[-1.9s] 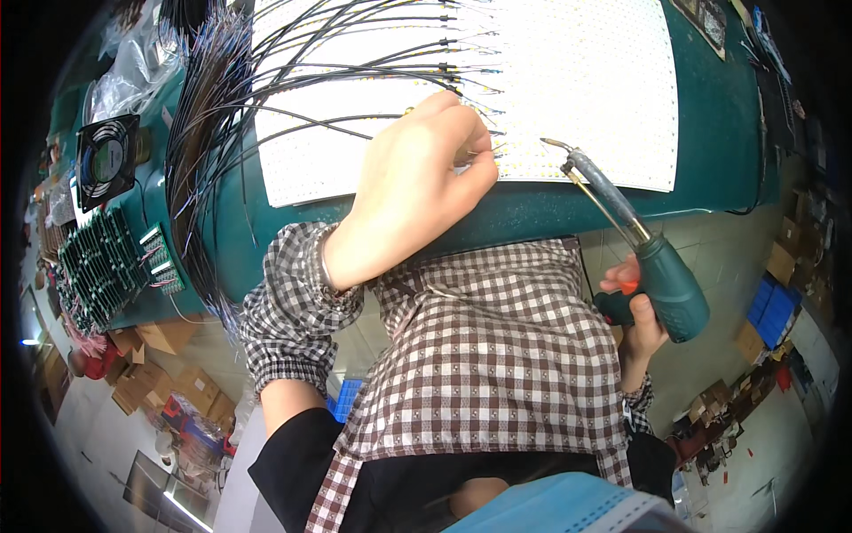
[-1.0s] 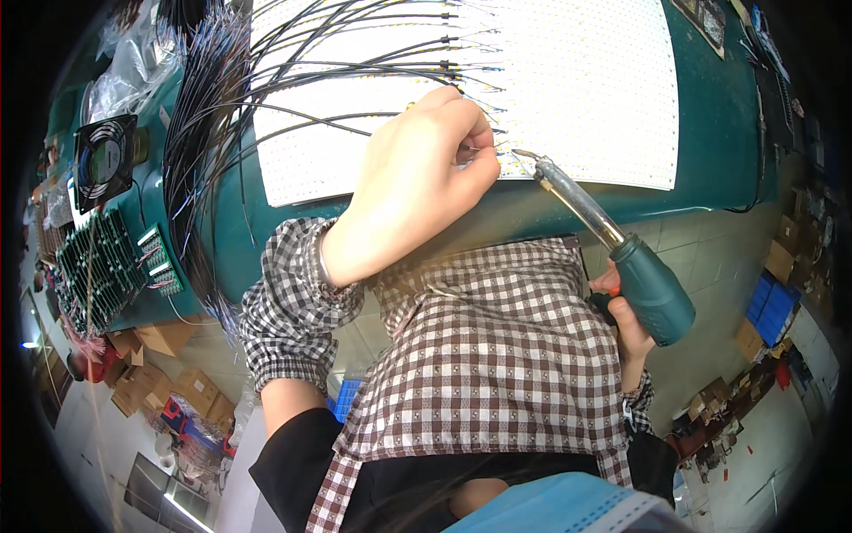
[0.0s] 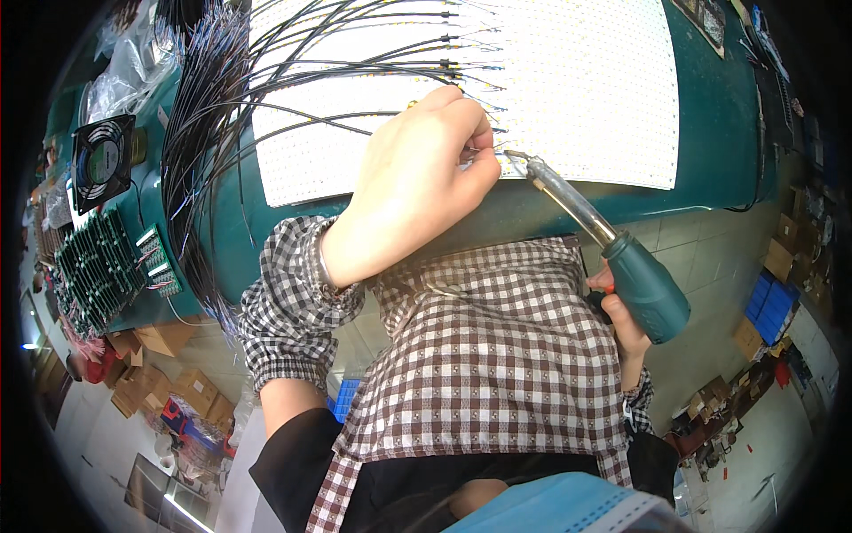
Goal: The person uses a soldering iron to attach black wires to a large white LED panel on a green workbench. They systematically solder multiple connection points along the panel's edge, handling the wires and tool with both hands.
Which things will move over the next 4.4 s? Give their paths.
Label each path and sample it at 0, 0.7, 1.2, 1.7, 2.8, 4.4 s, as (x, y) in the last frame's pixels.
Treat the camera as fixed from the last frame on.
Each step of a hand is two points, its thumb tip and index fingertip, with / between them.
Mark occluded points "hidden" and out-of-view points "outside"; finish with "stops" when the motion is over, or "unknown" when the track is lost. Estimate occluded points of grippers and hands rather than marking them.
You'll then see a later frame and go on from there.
green soldering gun: (634, 273) (639, 274) (635, 275) (639, 275) (653, 273) (635, 278)
right hand: (585, 301)/(610, 256) (591, 301)/(623, 249) (586, 303)/(622, 250) (588, 302)/(620, 253) (626, 296)/(619, 250) (587, 303)/(612, 259)

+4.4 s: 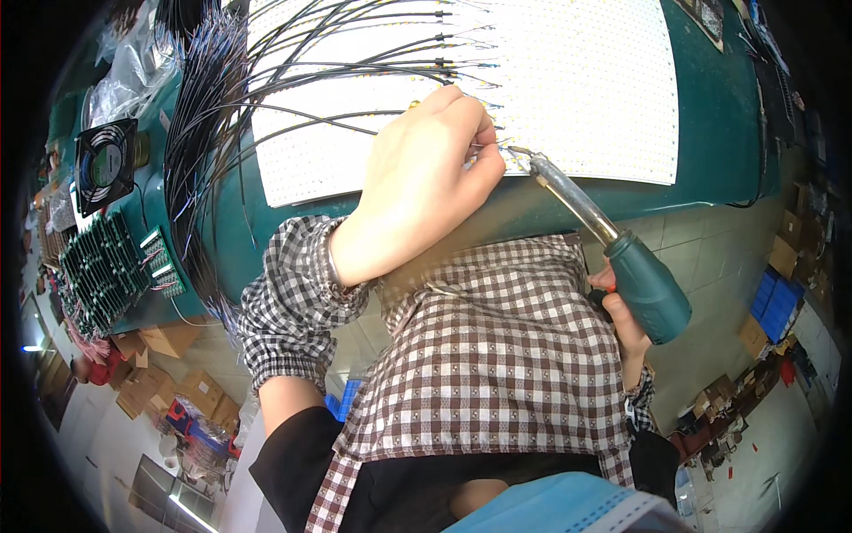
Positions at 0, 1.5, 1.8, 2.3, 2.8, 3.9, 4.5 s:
green soldering gun: (636, 273) (708, 214) (708, 221) (697, 234) (698, 245) (677, 266) (670, 270)
black lead wire: hidden (219, 79) (261, 80) (207, 76) (295, 130) (328, 138) (329, 136)
right hand: (589, 299)/(613, 254) (693, 242)/(683, 201) (689, 250)/(683, 207) (674, 260)/(669, 215) (677, 271)/(668, 224) (656, 290)/(650, 243) (644, 297)/(644, 244)

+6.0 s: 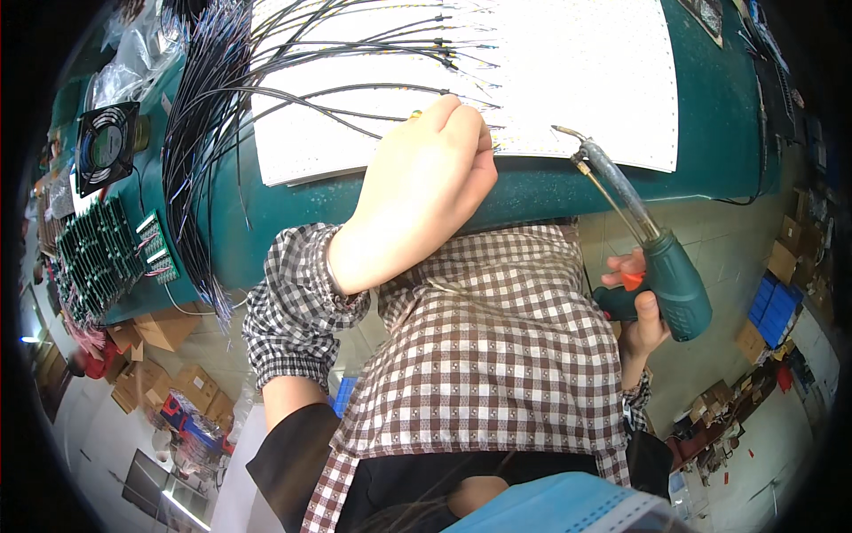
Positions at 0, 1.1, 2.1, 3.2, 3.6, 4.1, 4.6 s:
green soldering gun: (667, 269) (635, 131) (643, 130) (642, 125) (637, 132) (686, 254) (647, 272)
black lead wire: (333, 116) (353, 120) (352, 119) (348, 119) (342, 118) (333, 125) (336, 126)
left hand: (477, 154)/(474, 146) (520, 179)/(510, 169) (516, 173)/(513, 164) (514, 163)/(509, 153) (497, 160)/(487, 147) (483, 161)/(476, 152) (479, 155)/(474, 146)
right hand: (645, 294)/(637, 246) (550, 172)/(581, 111) (548, 163)/(583, 112) (547, 158)/(581, 104) (551, 159)/(587, 114) (666, 275)/(655, 222) (621, 299)/(612, 257)

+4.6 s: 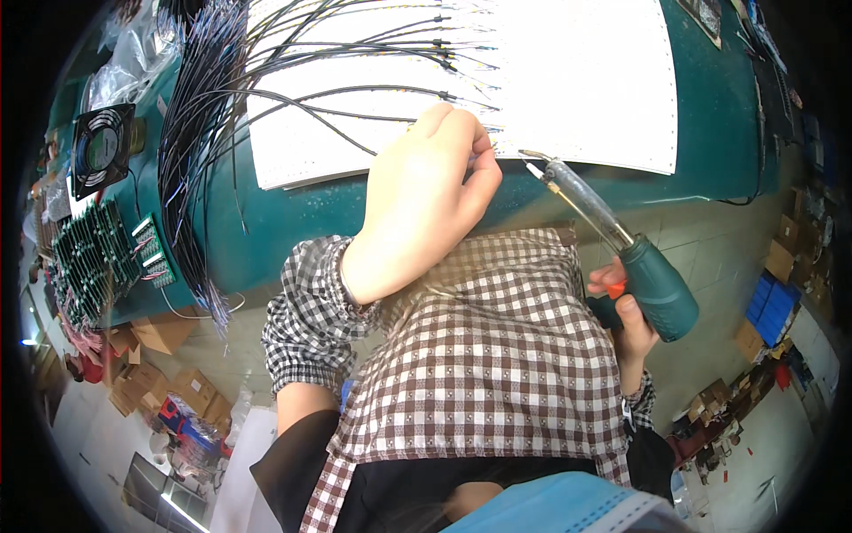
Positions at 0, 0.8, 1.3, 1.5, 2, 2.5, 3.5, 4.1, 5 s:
green soldering gun: (647, 273) (639, 276) (635, 278) (635, 278) (632, 278) (637, 279) (641, 281) (633, 282) (627, 282)
right hand: (621, 300)/(612, 258) (591, 302)/(615, 251) (586, 300)/(614, 257) (585, 300)/(611, 257) (579, 299)/(600, 268) (588, 300)/(622, 253) (597, 304)/(618, 256) (582, 303)/(601, 272) (575, 302)/(599, 271)

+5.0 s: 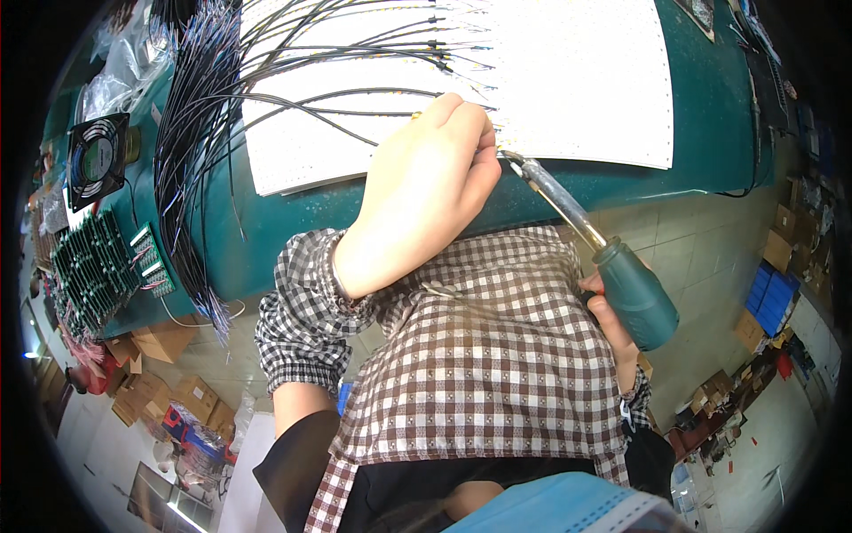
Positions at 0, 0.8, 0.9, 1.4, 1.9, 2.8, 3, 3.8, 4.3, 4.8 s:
green soldering gun: (626, 278) (654, 260) (661, 233) (731, 194) (737, 187) (745, 145) (747, 126) (744, 134) (746, 124) (740, 112)
left hand: (478, 148)/(477, 143) (472, 151)/(463, 142) (462, 143)/(453, 148) (475, 52)/(458, 46) (471, 41)/(458, 34) (436, 171)/(417, 146) (362, 179)/(333, 163) (219, 129)/(207, 119) (199, 145)/(195, 127) (202, 155)/(198, 128)
right hand: (574, 299)/(597, 268) (625, 277)/(614, 252) (633, 245)/(616, 223) (721, 162)/(698, 149) (729, 162)/(704, 139) (766, 149)/(747, 132) (765, 136)/(748, 122) (764, 141)/(744, 126) (762, 115)/(742, 105) (749, 100)/(724, 100)

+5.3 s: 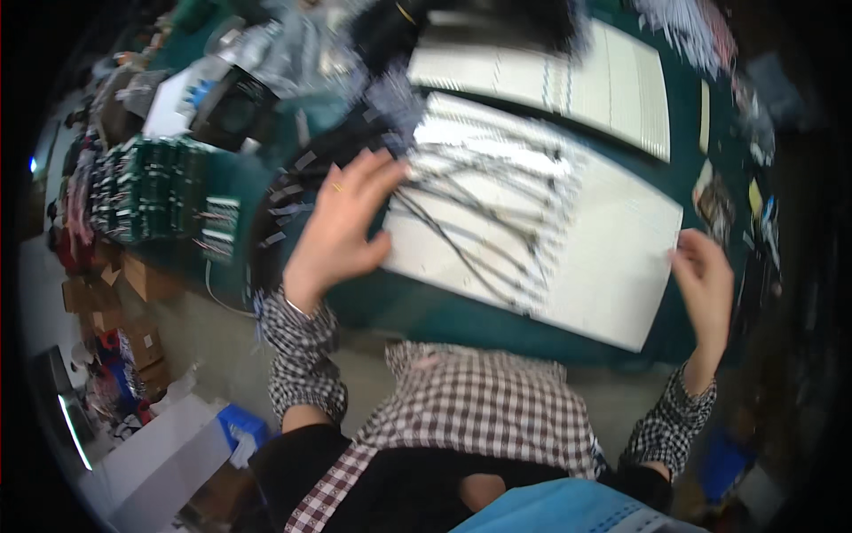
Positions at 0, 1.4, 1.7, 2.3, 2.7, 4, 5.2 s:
bunch of black lead wires: (466, 193) (461, 183) (462, 187) (455, 190) (445, 203) stops
left hand: (380, 230)/(402, 166) (388, 167)/(416, 109) (395, 176)/(412, 157) (373, 183)/(388, 162) (318, 103)/(301, 97) (304, 49)/(299, 56) (326, 39)/(299, 35)
right hand: (672, 255)/(685, 237) (486, 175)/(483, 158) (512, 187)/(511, 156) (634, 228)/(638, 208) (628, 234)/(635, 212) (624, 241)/(632, 218) (625, 249)/(632, 222)

